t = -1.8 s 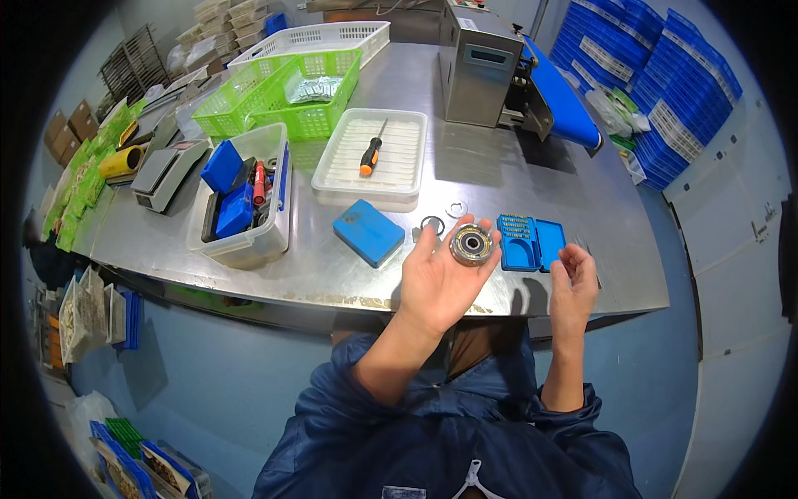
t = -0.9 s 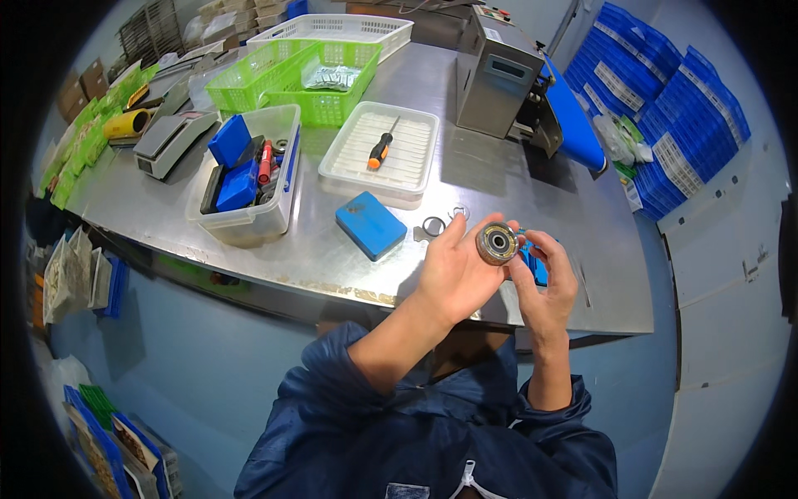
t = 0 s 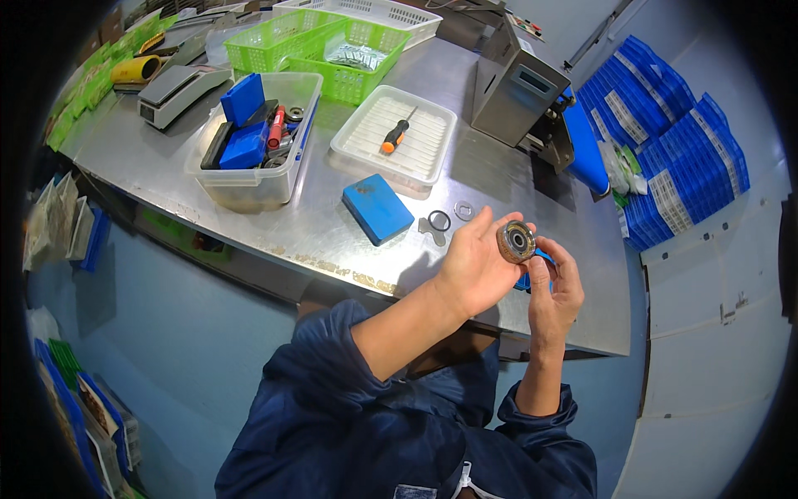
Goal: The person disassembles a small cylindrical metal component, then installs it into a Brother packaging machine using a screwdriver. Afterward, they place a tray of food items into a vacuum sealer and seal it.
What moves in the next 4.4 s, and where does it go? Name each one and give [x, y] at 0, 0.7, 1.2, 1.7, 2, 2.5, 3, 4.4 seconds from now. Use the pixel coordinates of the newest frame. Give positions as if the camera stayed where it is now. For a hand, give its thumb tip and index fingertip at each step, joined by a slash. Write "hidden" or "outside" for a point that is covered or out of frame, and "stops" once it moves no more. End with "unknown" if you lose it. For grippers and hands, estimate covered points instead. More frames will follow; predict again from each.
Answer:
cylindrical metal type wheel: [516, 242] [510, 224] [508, 224] [501, 228] [497, 230] [492, 233] [486, 232] [493, 241]
metal tweezers: [576, 293] [576, 293] [586, 277] [604, 241] [564, 236] [573, 236] [614, 234] [565, 238]
left hand: [484, 209]/[521, 216] [477, 193]/[512, 201] [475, 193]/[514, 199] [467, 197]/[509, 200] [463, 204]/[502, 208] [468, 207]/[499, 209] [464, 208]/[492, 209] [464, 214]/[499, 217]
right hand: [536, 260]/[544, 241] [571, 292]/[582, 287] [576, 282]/[577, 281] [529, 250]/[552, 229] [493, 245]/[526, 218] [500, 261]/[536, 228] [586, 245]/[580, 239] [529, 251]/[532, 240]

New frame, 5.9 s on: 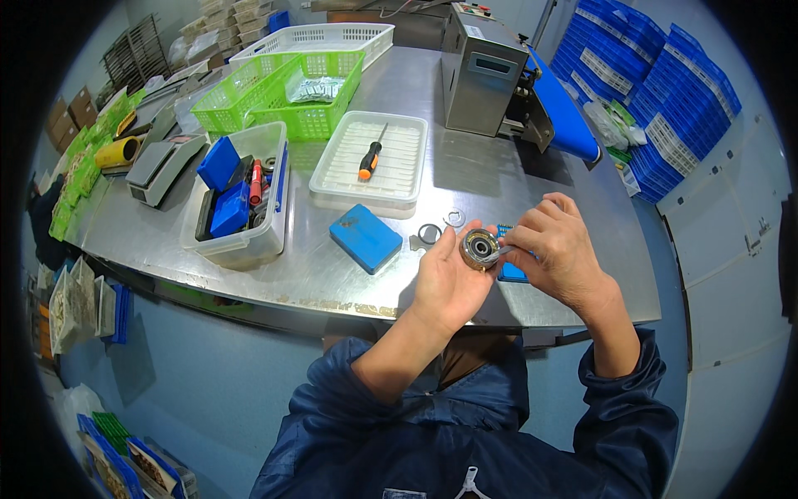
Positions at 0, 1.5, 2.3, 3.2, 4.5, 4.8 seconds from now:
cylindrical metal type wheel: [480, 249] [468, 244] [426, 234] [420, 236] [431, 240] [431, 241]
metal tweezers: [505, 251] [489, 299] [474, 297] [579, 275] stops
tiny brass type piece: hidden [476, 266] hidden hidden [494, 298] [488, 296]
left hand: [447, 228]/[479, 223] [433, 226]/[467, 217] [389, 222]/[421, 211] [382, 223]/[418, 211] [393, 225]/[429, 216] [395, 225]/[430, 215]
right hand: [514, 255]/[513, 240] [486, 297]/[497, 302] [469, 285]/[477, 287] [466, 268]/[464, 265] [497, 292]/[489, 303] [489, 290]/[482, 301]

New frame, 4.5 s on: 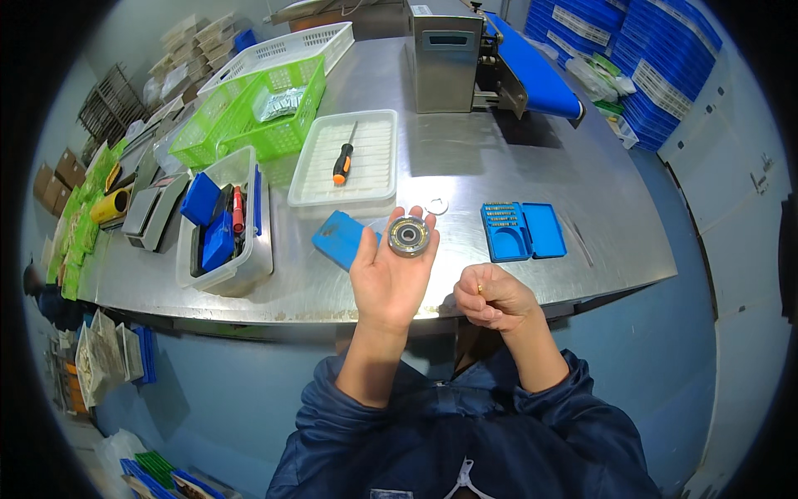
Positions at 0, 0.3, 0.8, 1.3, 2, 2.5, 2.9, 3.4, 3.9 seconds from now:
cylindrical metal type wheel: [409, 236] [409, 237] [411, 235] [412, 233] [409, 234] [415, 234] [426, 234] stops
tiny brass type piece: [480, 287] [474, 285] hidden hidden hidden hidden [445, 269] [439, 270] [437, 258]
right hand: [482, 280]/[476, 293] [474, 280]/[470, 291] [457, 274]/[449, 276] [455, 268]/[446, 271] [462, 259]/[455, 267] [461, 263]/[449, 264] [452, 272]/[454, 267] [445, 276]/[450, 273] [443, 262]/[449, 261]

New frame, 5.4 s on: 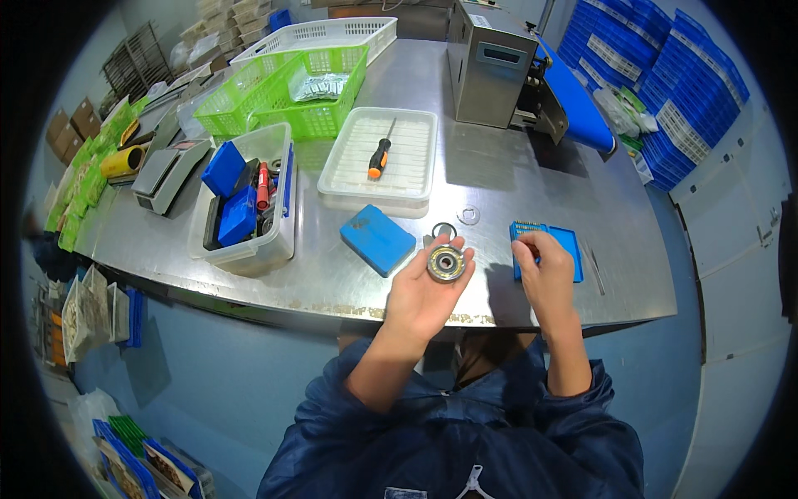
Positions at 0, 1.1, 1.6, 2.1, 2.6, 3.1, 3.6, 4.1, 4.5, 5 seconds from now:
cylindrical metal type wheel: [446, 263] [431, 268] [441, 270] [420, 270] [436, 278] [441, 280] [415, 278] [434, 282] [443, 281] [449, 282]
black ring: [444, 232] [431, 268] [438, 270] hidden hidden hidden hidden hidden hidden hidden
silver metal retaining cap: [469, 215] [469, 215] [469, 215] [472, 212] [463, 242] [440, 278] [415, 277] [433, 280] [444, 280] [449, 281]
flat three-pronged metal key: [429, 241] [429, 241] [429, 241] [429, 241] [429, 241] [429, 241] [437, 255] [462, 313] [477, 277] [445, 281]
left hand: [423, 248]/[445, 238] [414, 252]/[430, 242] [424, 253]/[446, 243] [403, 250]/[420, 245] [428, 257]/[442, 251] [421, 260]/[447, 253] [402, 254]/[419, 251] [429, 261]/[437, 259] [422, 261]/[449, 258] [430, 261]/[454, 256]
right hand: [518, 245]/[524, 243] [450, 279]/[447, 270] [441, 303]/[444, 259] [476, 221]/[479, 207] [467, 256]/[477, 238] [447, 288]/[453, 270] [448, 269]/[443, 244] [478, 332]/[470, 304] [493, 280]/[495, 272] [477, 279]/[468, 273]

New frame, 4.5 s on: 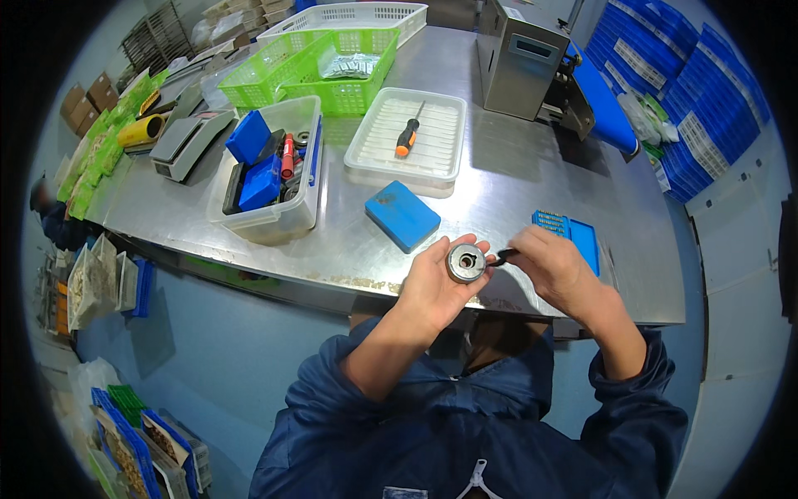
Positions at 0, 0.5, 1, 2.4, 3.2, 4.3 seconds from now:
flat three-pronged metal key: [504, 256] [475, 257] [484, 244] hidden hidden [467, 256]
right hand: [516, 263]/[519, 255] [502, 260]/[493, 254] [481, 251]/[479, 228] [473, 248]/[485, 240] [472, 249]/[492, 247] [466, 250]/[469, 224]

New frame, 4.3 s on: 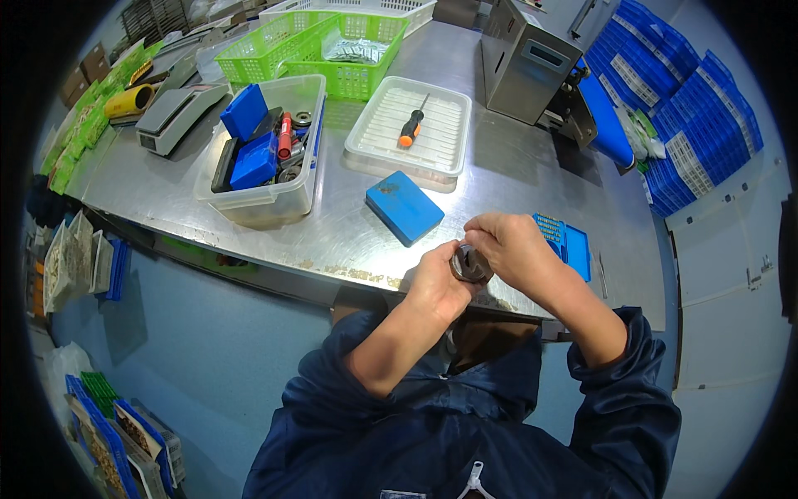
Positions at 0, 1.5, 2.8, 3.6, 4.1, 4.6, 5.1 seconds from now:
flat three-pronged metal key: [471, 253] [483, 264] [522, 264] [480, 243] [493, 269] [492, 256] [522, 271]
left hand: [455, 243]/[475, 237] [462, 240]/[480, 241] [456, 231]/[489, 256] [457, 239]/[474, 250] [468, 254]/[473, 256] [460, 242]/[474, 250] [472, 244]/[489, 262]
right hand: [470, 248]/[472, 221] [487, 273]/[506, 282] [515, 263]/[528, 273] [471, 245]/[491, 251] [488, 256]/[483, 273] [490, 246]/[474, 264] [509, 267]/[503, 285]

